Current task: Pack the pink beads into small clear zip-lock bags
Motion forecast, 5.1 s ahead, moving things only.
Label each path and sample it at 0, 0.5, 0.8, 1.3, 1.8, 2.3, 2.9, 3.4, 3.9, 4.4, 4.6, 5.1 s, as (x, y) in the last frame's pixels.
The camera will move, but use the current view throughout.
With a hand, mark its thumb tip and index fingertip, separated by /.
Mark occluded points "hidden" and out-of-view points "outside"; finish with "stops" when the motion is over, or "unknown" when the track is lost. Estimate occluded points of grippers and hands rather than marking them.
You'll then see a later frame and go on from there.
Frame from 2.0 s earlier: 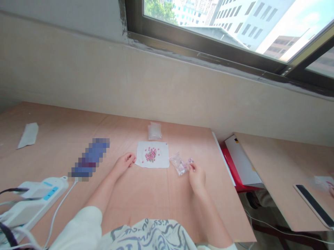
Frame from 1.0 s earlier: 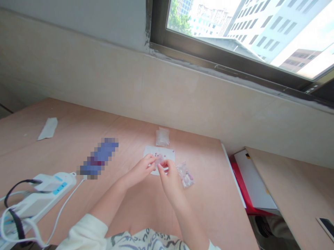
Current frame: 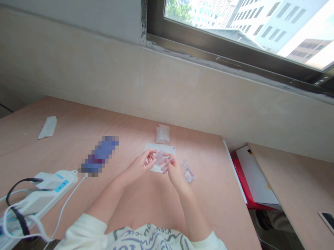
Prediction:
small clear zip-lock bag: (161, 159) (148, 161) (146, 161) (148, 160) (151, 157) (151, 158) (151, 158) (153, 158) (155, 156) (154, 167) (153, 167) (153, 170)
left hand: (155, 161)/(157, 153) (143, 160)/(140, 164) (140, 160)/(138, 162) (143, 158)/(140, 165) (145, 157)/(141, 166) (146, 157)/(144, 163) (151, 159)/(147, 166) (155, 158)/(151, 164) (153, 167)/(153, 165) (154, 155)/(153, 160) (153, 157)/(152, 161) (154, 157)/(150, 163)
right hand: (164, 159)/(162, 155) (159, 160)/(160, 161) (155, 163)/(156, 165) (156, 161)/(158, 164) (158, 161)/(159, 164) (158, 161)/(159, 163) (158, 161)/(159, 163) (158, 162)/(159, 163) (165, 158)/(165, 159) (166, 158)/(164, 155) (164, 158)/(163, 161) (162, 159)/(161, 162)

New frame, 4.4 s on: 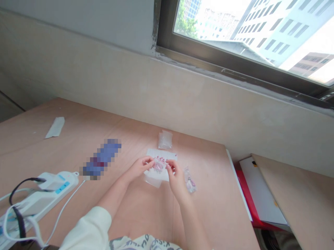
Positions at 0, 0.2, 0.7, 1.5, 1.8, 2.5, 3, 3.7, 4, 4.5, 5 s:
small clear zip-lock bag: (156, 174) (154, 174) (155, 177) (155, 180) (157, 178) (156, 167) (165, 138) stops
small clear zip-lock bag: (189, 181) (189, 181) (189, 181) (189, 181) (189, 181) (189, 181) (188, 182) (186, 184) (186, 184) (168, 168) (163, 166)
left hand: (157, 162)/(156, 166) (155, 163)/(154, 168) (157, 164)/(152, 170) (159, 168)/(156, 174) (157, 167)/(153, 174) (149, 156)/(150, 160) (142, 161)/(142, 164) (142, 161)/(142, 164) (142, 163)/(142, 164) (163, 172)/(163, 173) (163, 171)/(159, 174)
right hand: (168, 165)/(166, 162) (166, 166)/(166, 168) (164, 166)/(163, 169) (160, 168)/(160, 170) (162, 166)/(163, 171) (160, 164)/(161, 169) (171, 136)/(170, 135) (188, 179)/(190, 176) (193, 180)/(192, 179) (173, 169)/(171, 169) (166, 168)/(165, 171)

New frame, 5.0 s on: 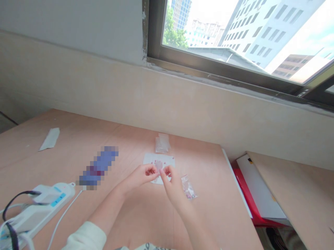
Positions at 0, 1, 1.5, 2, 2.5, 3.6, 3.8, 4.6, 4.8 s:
small clear zip-lock bag: (159, 169) (160, 166) (154, 172) (146, 173) (145, 171) (152, 168) (153, 166) (154, 179) (154, 179)
left hand: (159, 173)/(156, 177) (155, 169)/(153, 173) (148, 170)/(150, 175) (140, 171)/(136, 173) (139, 169)/(136, 173) (150, 165)/(147, 170) (146, 173)/(146, 174) (152, 167)/(151, 172) (151, 166)/(151, 171)
right hand: (162, 170)/(162, 174) (160, 170)/(160, 172) (158, 170)/(157, 169) (154, 174)/(155, 176) (155, 173)/(157, 176) (157, 171)/(158, 174) (161, 168)/(162, 170) (163, 170)/(164, 172) (160, 168)/(161, 170)

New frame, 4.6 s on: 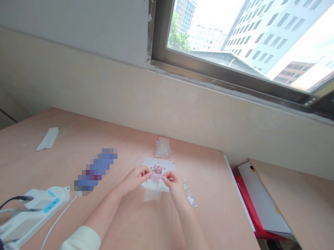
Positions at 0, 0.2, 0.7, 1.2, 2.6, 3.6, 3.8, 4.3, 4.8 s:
small clear zip-lock bag: (154, 187) (154, 187) (154, 189) (157, 187) (162, 145) (164, 147) stops
small clear zip-lock bag: (190, 195) (190, 195) (190, 195) (190, 195) (190, 195) (170, 189) (166, 186) (164, 175) (159, 173)
left hand: (152, 173)/(151, 178) (151, 172)/(150, 177) (156, 173)/(155, 180) (155, 173)/(151, 178) (141, 171)/(141, 178) (159, 180)/(163, 176) (159, 179)/(164, 177) (159, 177)/(160, 177) (160, 182)/(156, 184)
right hand: (163, 177)/(164, 179) (160, 175)/(161, 177) (157, 174)/(157, 176) (162, 172)/(162, 178) (172, 144)/(170, 145) (172, 186)/(170, 189) (167, 181)/(165, 185) (171, 175)/(173, 174) (159, 179)/(159, 184)

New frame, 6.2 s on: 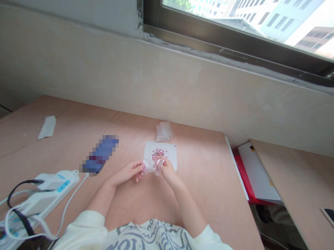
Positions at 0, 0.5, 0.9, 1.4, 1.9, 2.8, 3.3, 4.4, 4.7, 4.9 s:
small clear zip-lock bag: (152, 166) (149, 161) (150, 158) (154, 156) (152, 156) (154, 155) (158, 157) (156, 171) (154, 170) (157, 171)
left hand: (145, 165)/(145, 170) (142, 160)/(139, 163) (143, 157)/(139, 162) (149, 152)/(145, 157) (145, 153)/(142, 156) (143, 154)/(142, 158) (149, 160)/(151, 161) (154, 160)/(155, 163) (157, 158)/(158, 162) (159, 159)/(159, 163)
right hand: (155, 162)/(154, 160) (156, 161)/(157, 165) (159, 160)/(160, 166) (159, 159)/(161, 164) (154, 187)/(155, 179) (168, 160)/(168, 159) (168, 155)/(169, 159) (162, 162)/(163, 164) (158, 160)/(159, 161) (159, 160)/(162, 161)

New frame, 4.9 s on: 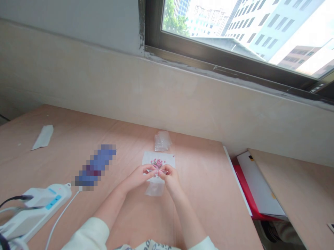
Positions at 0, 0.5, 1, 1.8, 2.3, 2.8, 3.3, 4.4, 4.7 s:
small clear zip-lock bag: (156, 185) (157, 182) (156, 183) (154, 177) (166, 140) stops
left hand: (157, 171)/(157, 175) (153, 171)/(152, 175) (156, 169)/(155, 174) (153, 166)/(152, 171) (137, 166)/(138, 166) stops
right hand: (157, 171)/(160, 173) (162, 170)/(164, 173) (158, 169)/(160, 172) (156, 172)/(157, 173) (174, 139)/(172, 139) (169, 139)/(167, 139) (172, 155)/(171, 155) (183, 156)/(184, 153) (180, 153)/(177, 154)

